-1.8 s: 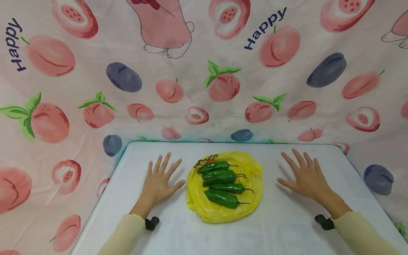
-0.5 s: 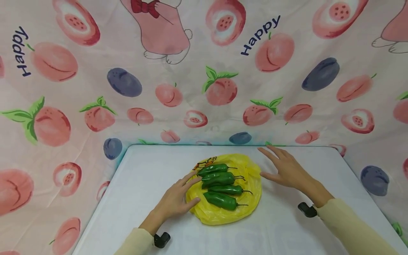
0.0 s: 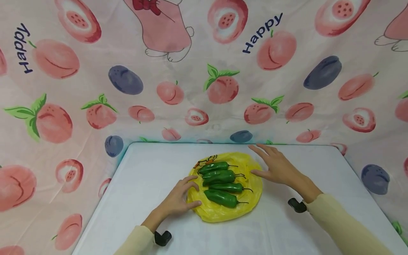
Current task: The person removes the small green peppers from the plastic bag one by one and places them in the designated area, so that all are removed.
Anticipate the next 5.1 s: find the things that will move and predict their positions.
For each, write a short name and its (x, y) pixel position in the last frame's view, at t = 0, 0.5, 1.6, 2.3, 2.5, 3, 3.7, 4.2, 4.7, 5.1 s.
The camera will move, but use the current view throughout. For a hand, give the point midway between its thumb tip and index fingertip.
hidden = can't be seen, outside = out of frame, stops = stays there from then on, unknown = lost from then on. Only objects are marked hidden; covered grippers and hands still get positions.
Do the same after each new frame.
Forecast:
small green pepper: (220, 178) (220, 178) (220, 178) (217, 176) (217, 175) (222, 169) (235, 164) (247, 160) (257, 157) (265, 156)
right hand: (251, 160) (230, 166) (218, 179) (219, 177) (219, 175) (224, 169) (237, 164) (248, 160) (259, 156) (266, 155)

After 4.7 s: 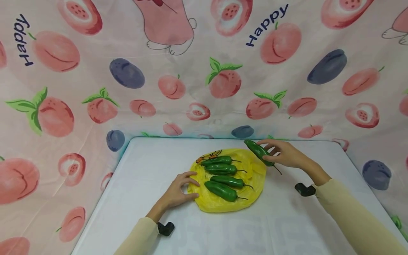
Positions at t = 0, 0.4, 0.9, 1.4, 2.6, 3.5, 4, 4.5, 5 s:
small green pepper: (259, 152) (267, 152) (276, 153) (282, 153) (276, 160) stops
right hand: (260, 152) (268, 151) (276, 150) (282, 151) (277, 157) (277, 159) stops

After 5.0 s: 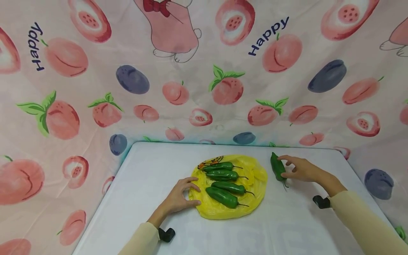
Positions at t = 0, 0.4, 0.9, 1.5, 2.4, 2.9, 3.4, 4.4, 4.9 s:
right hand: (279, 168) (275, 164) (265, 163) (251, 166) (228, 165) (221, 165) (218, 167) stops

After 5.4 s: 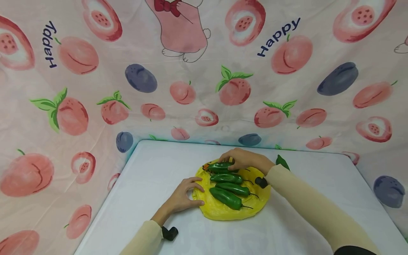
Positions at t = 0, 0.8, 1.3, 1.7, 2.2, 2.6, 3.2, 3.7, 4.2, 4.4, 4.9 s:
small green pepper: (221, 166) (223, 161) (232, 160) (248, 158) (269, 158) (284, 158) (296, 160) (300, 163) (300, 164) (299, 165) (296, 168)
right hand: (224, 167) (225, 161) (234, 160) (248, 158) (270, 158) (285, 158) (297, 159) (302, 161) (301, 163) (300, 164) (297, 166)

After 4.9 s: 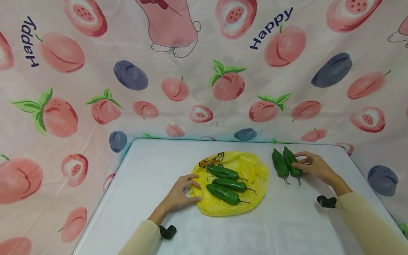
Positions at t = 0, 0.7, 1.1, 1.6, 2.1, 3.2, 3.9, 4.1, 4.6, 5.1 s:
right hand: (293, 160) (292, 161) (292, 161) (292, 161) (293, 162) (293, 151) (277, 147) (273, 148) (265, 147) (256, 147)

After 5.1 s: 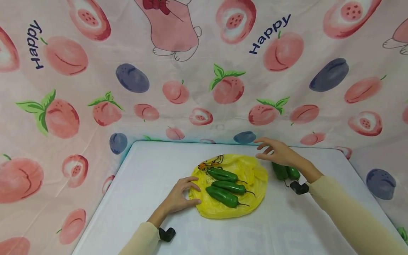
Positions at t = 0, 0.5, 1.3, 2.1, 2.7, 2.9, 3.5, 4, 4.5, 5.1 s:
small green pepper: (223, 174) (223, 174) (223, 174) (223, 174) (221, 175) (221, 175) (221, 176) (223, 176) (226, 171) (226, 161)
right hand: (256, 150) (243, 152) (226, 162) (221, 171) (221, 174) (221, 174) (221, 175) (222, 175) (225, 171) (225, 161)

